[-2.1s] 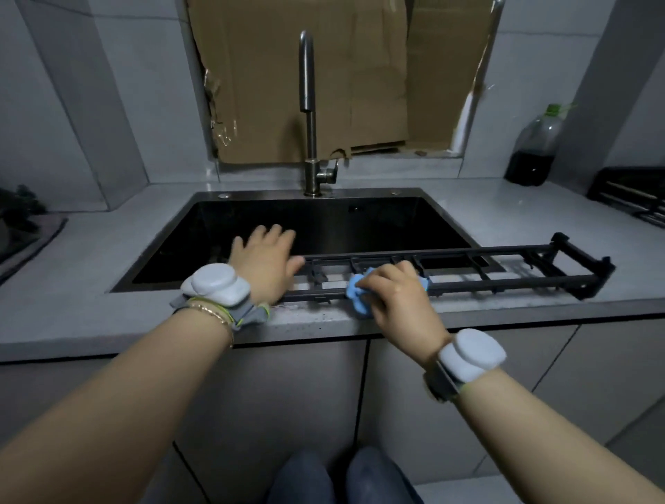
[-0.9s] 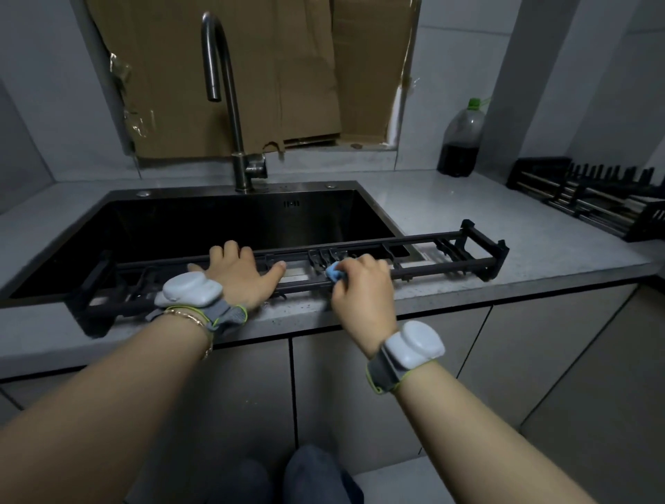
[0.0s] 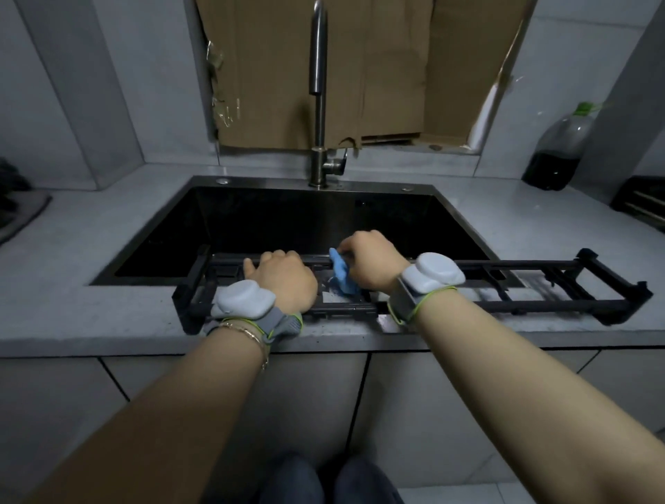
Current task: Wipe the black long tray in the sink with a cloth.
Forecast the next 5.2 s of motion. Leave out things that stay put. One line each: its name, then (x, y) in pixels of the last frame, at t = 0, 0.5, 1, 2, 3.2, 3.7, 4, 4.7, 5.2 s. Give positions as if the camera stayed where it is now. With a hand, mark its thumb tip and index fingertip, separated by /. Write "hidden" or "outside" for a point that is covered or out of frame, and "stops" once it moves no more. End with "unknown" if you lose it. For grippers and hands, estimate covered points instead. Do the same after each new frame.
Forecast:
long black rack tray: (400, 288) (396, 287) (387, 288) (406, 290) (411, 291) (409, 287) (407, 287) (384, 288) (394, 289)
blue cloth: (342, 271) (457, 274) (468, 271) (448, 239) (326, 292) (329, 291) (330, 250) (239, 272) (236, 289)
left hand: (299, 261)/(291, 266) (299, 258)/(286, 270) (453, 270)/(406, 250) (453, 227)/(445, 233) (342, 321)/(297, 252) (343, 318)/(297, 252) (323, 301)/(284, 215) (257, 325)/(221, 241) (250, 326)/(219, 246)
right hand: (347, 259)/(339, 259) (471, 263)/(458, 257) (478, 260)/(466, 251) (452, 227)/(448, 220) (328, 291)/(324, 294) (329, 292)/(325, 301) (329, 232)/(329, 223) (238, 274)/(241, 272) (237, 286)/(232, 289)

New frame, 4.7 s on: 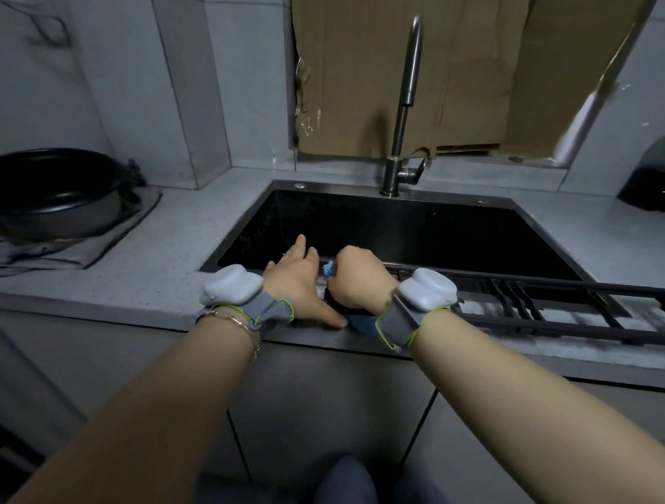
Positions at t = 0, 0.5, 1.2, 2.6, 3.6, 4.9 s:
long black rack tray: (473, 301) (484, 303) (506, 303) (498, 301) stops
blue cloth: (331, 271) (331, 286) (439, 277) (463, 253) (406, 290) (550, 248)
left hand: (347, 322)/(313, 241) (341, 323)/(312, 246) (458, 331)/(418, 248) (427, 322)/(385, 248) (431, 322)/(387, 254) (517, 254)/(495, 254)
right hand: (332, 273)/(332, 271) (333, 284)/(325, 287) (443, 265)/(455, 250) (464, 234)/(463, 229) (413, 288)/(407, 293) (540, 241)/(556, 232)

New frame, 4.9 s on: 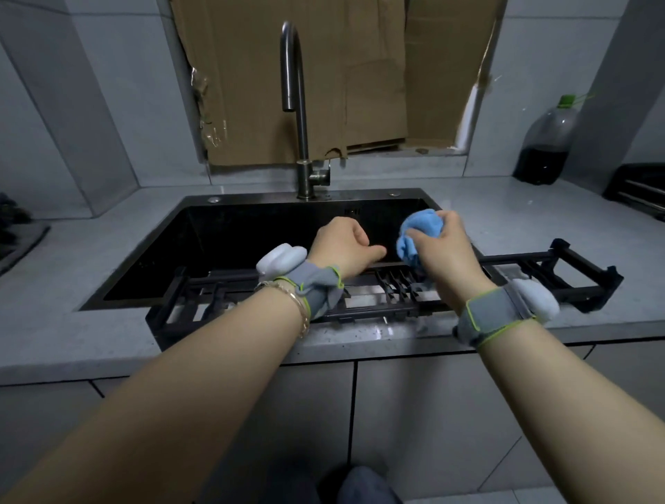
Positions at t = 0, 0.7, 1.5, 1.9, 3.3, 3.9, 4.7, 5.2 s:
long black rack tray: (380, 291) (377, 292) (375, 291) (372, 290) (366, 294) (369, 293) (367, 296) (362, 293)
blue cloth: (418, 235) (396, 292) (384, 282) (386, 287) (396, 289) (400, 299) (407, 308) (411, 280)
left hand: (390, 245)/(371, 248) (403, 321)/(372, 253) (405, 320)/(372, 261) stops
right hand: (409, 229)/(420, 220) (391, 289)/(400, 298) (384, 269)/(378, 266) (382, 266)/(374, 264) (389, 277)/(383, 269) (387, 278)/(382, 278) (390, 287)/(388, 288) (417, 263)/(415, 245)

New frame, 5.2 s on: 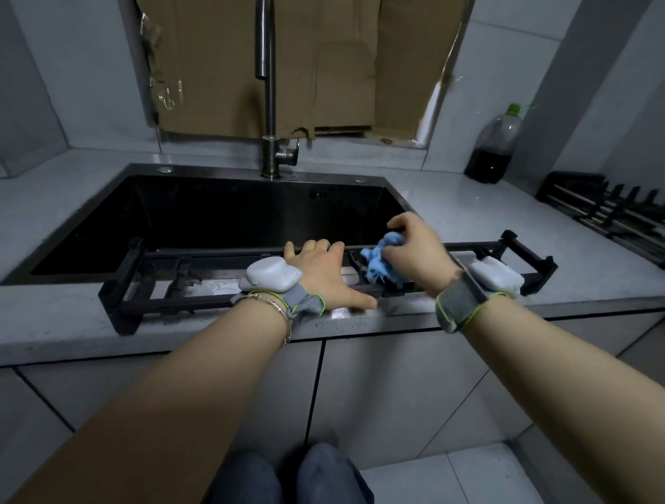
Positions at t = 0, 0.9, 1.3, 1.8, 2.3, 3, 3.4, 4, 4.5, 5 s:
blue cloth: (382, 261) (377, 256) (377, 256) (377, 259) (376, 257) (374, 266) (376, 265) (368, 257) (381, 266) (387, 276)
right hand: (389, 245)/(387, 228) (377, 258)/(366, 241) (373, 260)/(366, 251) (374, 260)/(363, 252) (373, 257)/(362, 255) (375, 268)/(365, 264) (371, 270)/(368, 278) (365, 267)/(364, 267) (379, 276)/(376, 272) (380, 282)/(366, 288)

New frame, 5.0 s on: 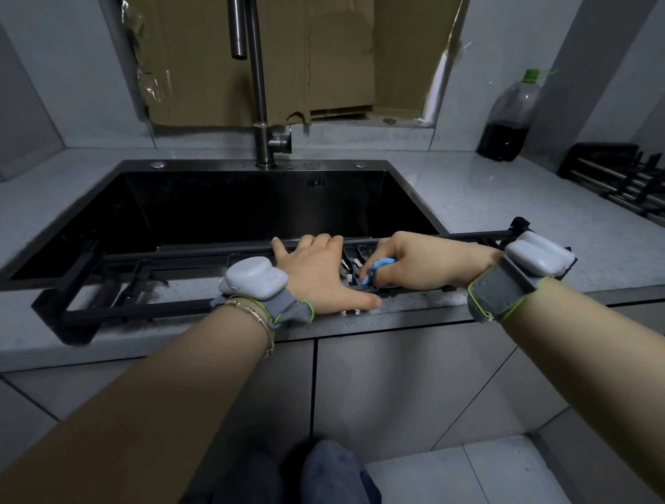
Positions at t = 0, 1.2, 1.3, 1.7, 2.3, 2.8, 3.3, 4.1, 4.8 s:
blue cloth: (377, 270) (382, 256) (375, 247) (373, 245) (383, 260) (395, 282) (475, 226) (431, 262) (484, 257)
left hand: (380, 298)/(342, 237) (388, 298)/(344, 234) (388, 296)/(345, 233) (387, 296)/(344, 233) (387, 296)/(343, 232) (389, 304)/(345, 236) (397, 297)/(351, 233) (442, 300)/(402, 234) (452, 302)/(406, 243)
right hand: (369, 277)/(354, 285) (378, 259)/(364, 258) (374, 252)/(360, 252) (371, 251)/(360, 252) (377, 262)/(365, 262) (384, 282)/(374, 285) (481, 208)/(480, 198) (441, 256)/(433, 258) (495, 255)/(486, 247)

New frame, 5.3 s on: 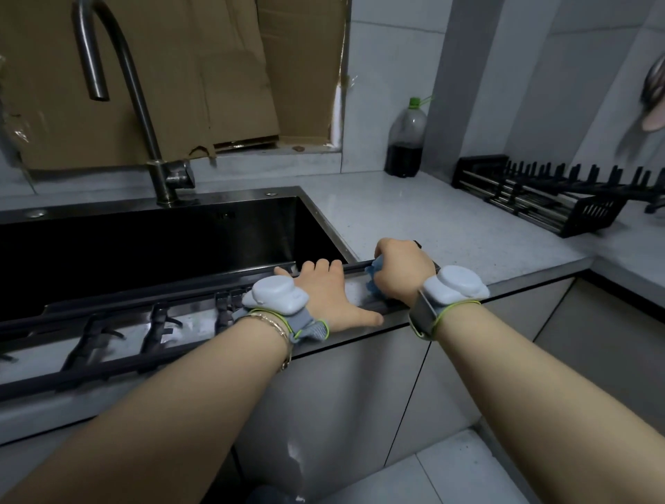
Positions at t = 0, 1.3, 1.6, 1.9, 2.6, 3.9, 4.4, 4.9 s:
long black rack tray: (206, 319) (208, 316) (204, 312) (195, 321) (206, 317) (432, 178) (540, 143) (623, 135)
blue cloth: (375, 275) (378, 267) (392, 279) (474, 285) (354, 363) (436, 151) (568, 113) (645, 113)
left hand: (384, 316)/(340, 270) (380, 314)/(338, 274) (379, 310)/(335, 259) (325, 281)/(279, 238) (145, 337)/(121, 313) (403, 137)/(393, 150) (473, 46)/(430, 41) (586, 90)/(600, 102)
right hand: (378, 268)/(379, 260) (394, 265)/(394, 256) (411, 268)/(402, 261) (490, 257)/(476, 260) (318, 308)/(323, 303) (422, 138)/(445, 145) (581, 82)/(560, 113) outside/(662, 113)

